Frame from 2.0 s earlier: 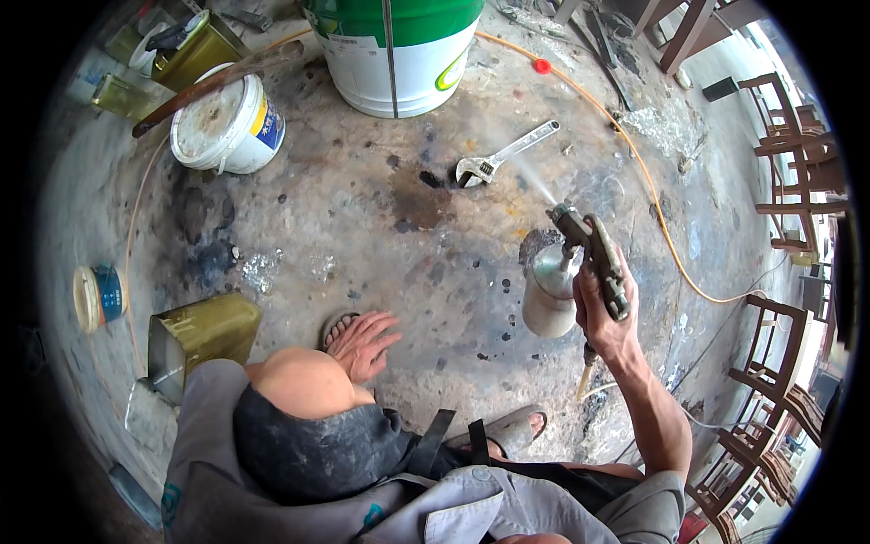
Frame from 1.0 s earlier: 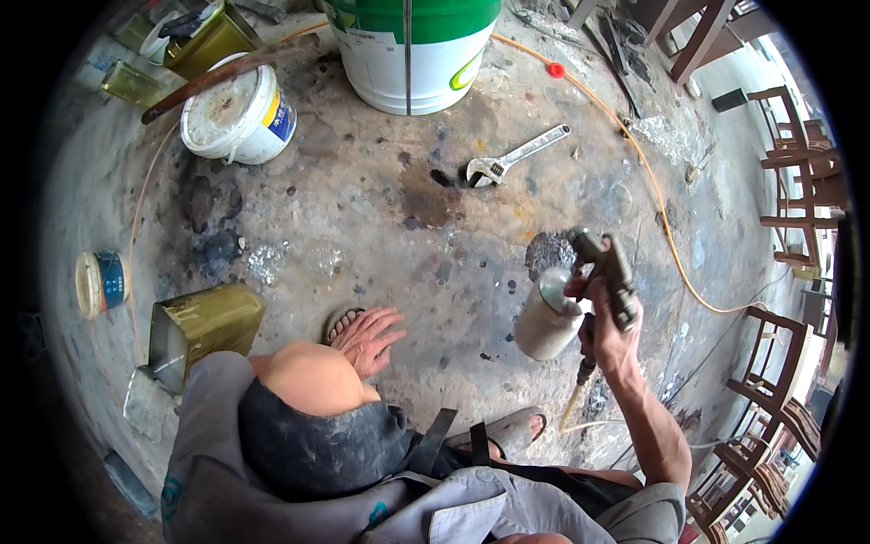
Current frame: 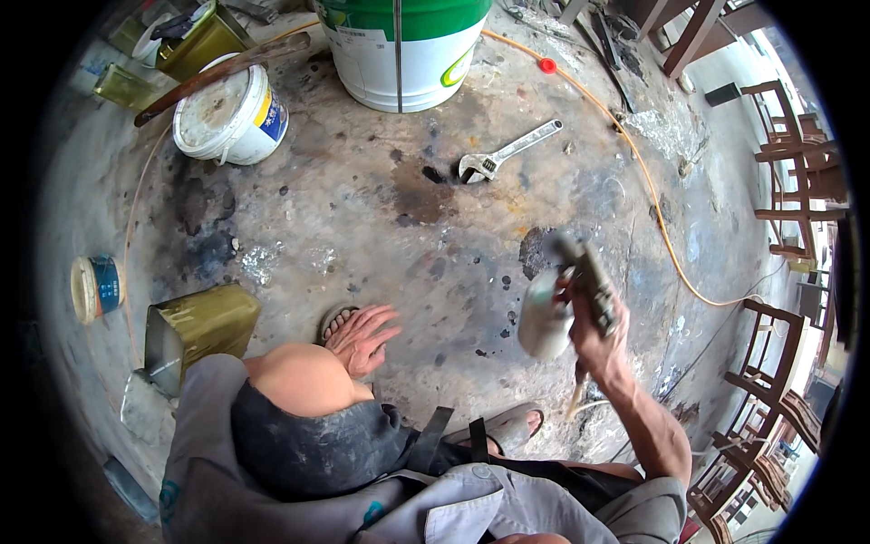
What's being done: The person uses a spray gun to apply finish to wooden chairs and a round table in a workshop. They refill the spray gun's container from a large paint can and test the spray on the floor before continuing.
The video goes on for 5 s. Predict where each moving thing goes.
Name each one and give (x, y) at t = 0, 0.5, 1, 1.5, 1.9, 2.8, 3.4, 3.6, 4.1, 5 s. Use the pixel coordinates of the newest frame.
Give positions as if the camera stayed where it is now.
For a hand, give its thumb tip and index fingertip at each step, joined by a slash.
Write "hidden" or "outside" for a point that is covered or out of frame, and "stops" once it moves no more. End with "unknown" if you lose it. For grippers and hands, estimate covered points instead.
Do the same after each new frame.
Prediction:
metal spray gun: (587, 276) (617, 255) (590, 277) (606, 268) (577, 293) (567, 320) (586, 309) (594, 298) (552, 218) (575, 279)
metal spray gun cup: (545, 318) (552, 296) (528, 335) (564, 308) (540, 339) (546, 357) (551, 343) (557, 327) (511, 254) (523, 325)
pale air hose: (587, 407) (578, 419) (587, 413) (581, 413) (586, 413) (586, 425) (595, 417) (594, 415) (696, 402) (594, 405)
right hand: (579, 288)/(583, 253) (591, 275)/(591, 250) (582, 290)/(582, 263) (591, 280)/(604, 250) (564, 311)/(571, 272) (556, 337)/(560, 302) (574, 328)/(577, 284) (582, 314)/(586, 268) (531, 255)/(552, 186) (566, 298)/(567, 244)

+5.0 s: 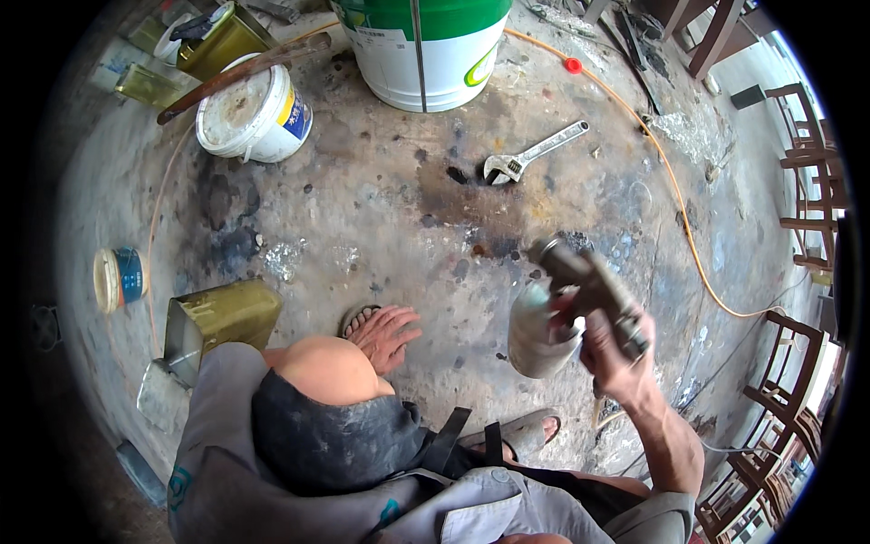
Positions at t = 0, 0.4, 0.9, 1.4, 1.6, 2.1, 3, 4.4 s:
metal spray gun: (595, 288) (624, 266) (565, 306) (485, 333) (481, 338) (487, 347) (585, 294) (624, 275)
metal spray gun cup: (541, 333) (562, 297) (530, 347) (478, 366) (475, 354) (480, 365) (546, 334) (563, 319)
pale air hose: (608, 418) (593, 414) (598, 426) (687, 449) (695, 475) (665, 438) (588, 428) (601, 413)
right hand: (586, 308)/(589, 252) (599, 288)/(609, 243) (556, 320)/(559, 273) (481, 358)/(480, 303) (475, 363)/(475, 309) (482, 370)/(479, 318) (567, 313)/(577, 263) (606, 296)/(612, 254)

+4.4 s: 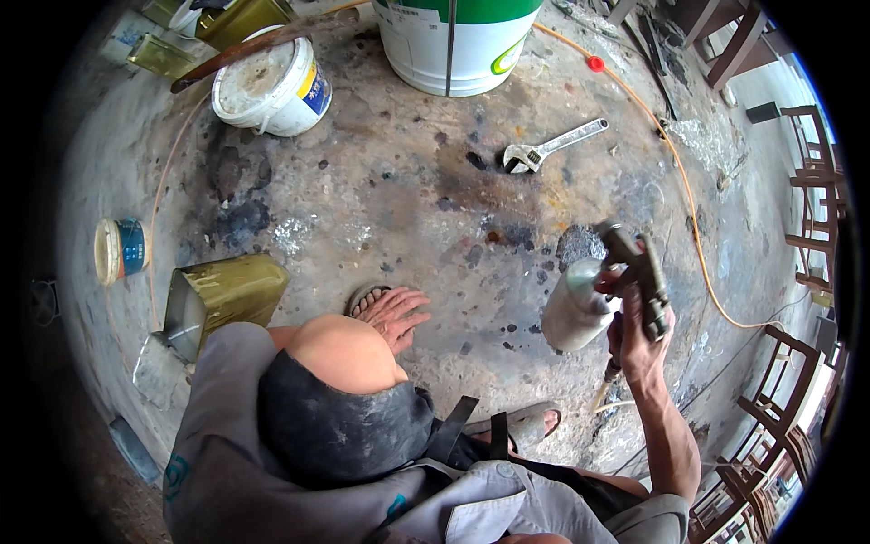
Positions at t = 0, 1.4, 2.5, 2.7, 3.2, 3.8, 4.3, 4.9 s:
metal spray gun: (640, 269) (532, 344) (555, 318) (590, 299) (664, 289) (658, 293) (663, 290) (666, 295)
metal spray gun cup: (578, 309) (518, 363) (533, 353) (558, 330) (618, 336) (616, 333) (633, 331) (637, 339)
pale air hose: (610, 405) hidden (591, 425) (605, 411) (638, 415) (636, 417) (637, 422) (642, 427)
right hand: (623, 288)/(630, 248) (524, 366)/(527, 317) (545, 347)/(556, 283) (577, 325)/(584, 267) (653, 293)/(652, 272) (644, 300)/(647, 271) (651, 293)/(668, 262) (652, 299)/(667, 268)

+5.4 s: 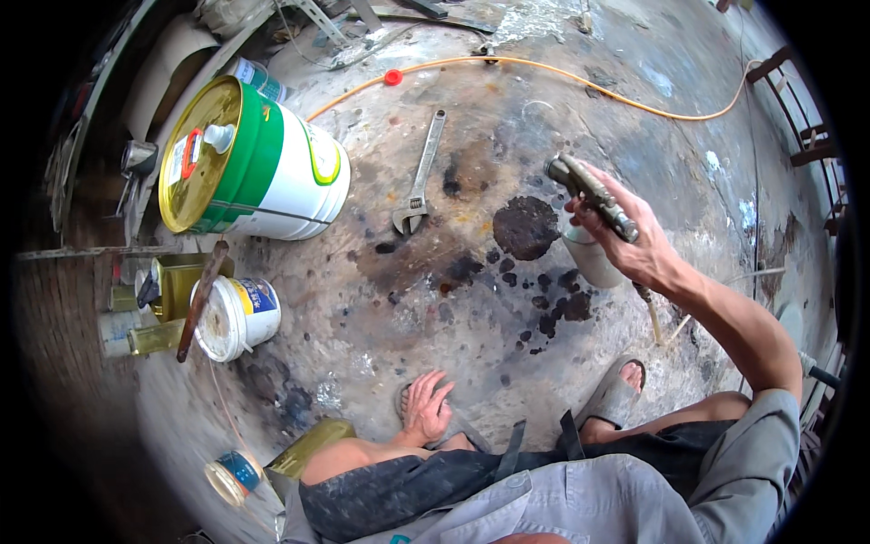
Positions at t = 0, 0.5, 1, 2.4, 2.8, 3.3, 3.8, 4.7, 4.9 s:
metal spray gun: (593, 194) (614, 155) (569, 215) (583, 180) (600, 168) (591, 222) (598, 219) (606, 133) (603, 133)
metal spray gun cup: (595, 256) (548, 208) (580, 271) (560, 273) (581, 244) (583, 303) (589, 295) (601, 226) (599, 223)
pale air hose: (672, 335) (766, 246) (673, 336) (663, 362) (655, 342) (670, 347) (678, 346) (680, 307) (679, 308)
right hand: (578, 215)/(572, 160) (587, 202)/(580, 133) (565, 239)/(543, 181) (573, 203)/(565, 183) (587, 188)/(580, 152) (581, 241)/(570, 217) (587, 241)/(582, 212) (596, 148)/(599, 157) (591, 146)/(593, 152)

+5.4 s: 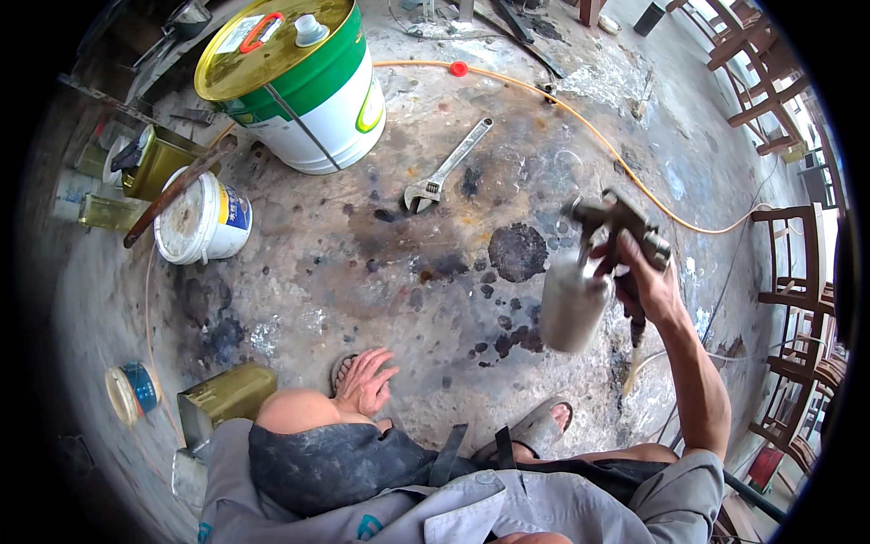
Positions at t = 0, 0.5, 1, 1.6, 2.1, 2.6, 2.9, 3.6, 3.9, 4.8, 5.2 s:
metal spray gun: (621, 222) (582, 243) (428, 265) (397, 229) (412, 249) (428, 259) (465, 276) (499, 251) (482, 295) (429, 302) (452, 318)
metal spray gun cup: (574, 306) (578, 292) (524, 297) (523, 251) (516, 270) (428, 269) (453, 272) (439, 269) (433, 294) (399, 303) (408, 299)
pale air hose: (639, 367) (617, 392) (687, 355) (602, 380) (565, 408) (631, 278) stops
left hand: (384, 388)/(395, 369) (389, 386)/(399, 365) (456, 275)/(462, 277) (388, 213)/(417, 232) (395, 234)/(426, 252) (424, 298)/(401, 307) (447, 320)/(425, 317) (386, 260)/(453, 252) (396, 266)/(446, 266) (360, 274)/(400, 274) (364, 269)/(402, 269)
right hand: (618, 234)/(602, 228) (566, 275)/(575, 217) (436, 327)/(446, 260) (505, 308)/(482, 327) (503, 337)/(488, 360) (463, 307)/(467, 223) (468, 319)/(458, 254) (440, 278)/(442, 203) (412, 326)/(397, 252) (392, 349)/(391, 208) (407, 346)/(412, 206)

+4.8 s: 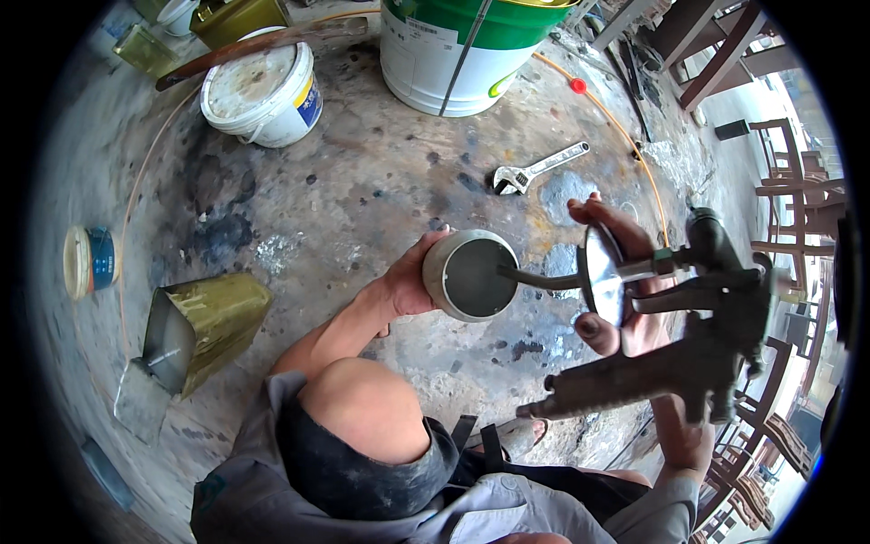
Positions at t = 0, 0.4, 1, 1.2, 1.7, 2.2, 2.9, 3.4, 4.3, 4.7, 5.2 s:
metal spray gun: (707, 320) (715, 338) (697, 260) (653, 249) (602, 254) (474, 276) (470, 290) stops
metal spray gun cup: (470, 275) (482, 275) (483, 266) (482, 270) (456, 249) (404, 225) (372, 199) (375, 222) (360, 208) (315, 206) (278, 197)
left hand: (444, 228)/(482, 246) (452, 225)/(486, 242) (447, 216)/(489, 237) (446, 217)/(488, 237) (420, 208)/(460, 217) (355, 193)/(401, 189) (329, 184)/(362, 187) (323, 191)/(371, 188) (324, 192)/(367, 185) (275, 214)/(320, 192) (237, 221)/(270, 193)
right hand: (573, 337)/(596, 200) (584, 338)/(609, 208) (649, 255)/(621, 206) (651, 239)/(607, 227) (596, 254)/(570, 266) (487, 313)/(516, 300) (527, 467)/(522, 427) (546, 487)/(525, 465) (532, 481)/(519, 460) (524, 326)/(513, 305) (348, 87)/(307, 42)

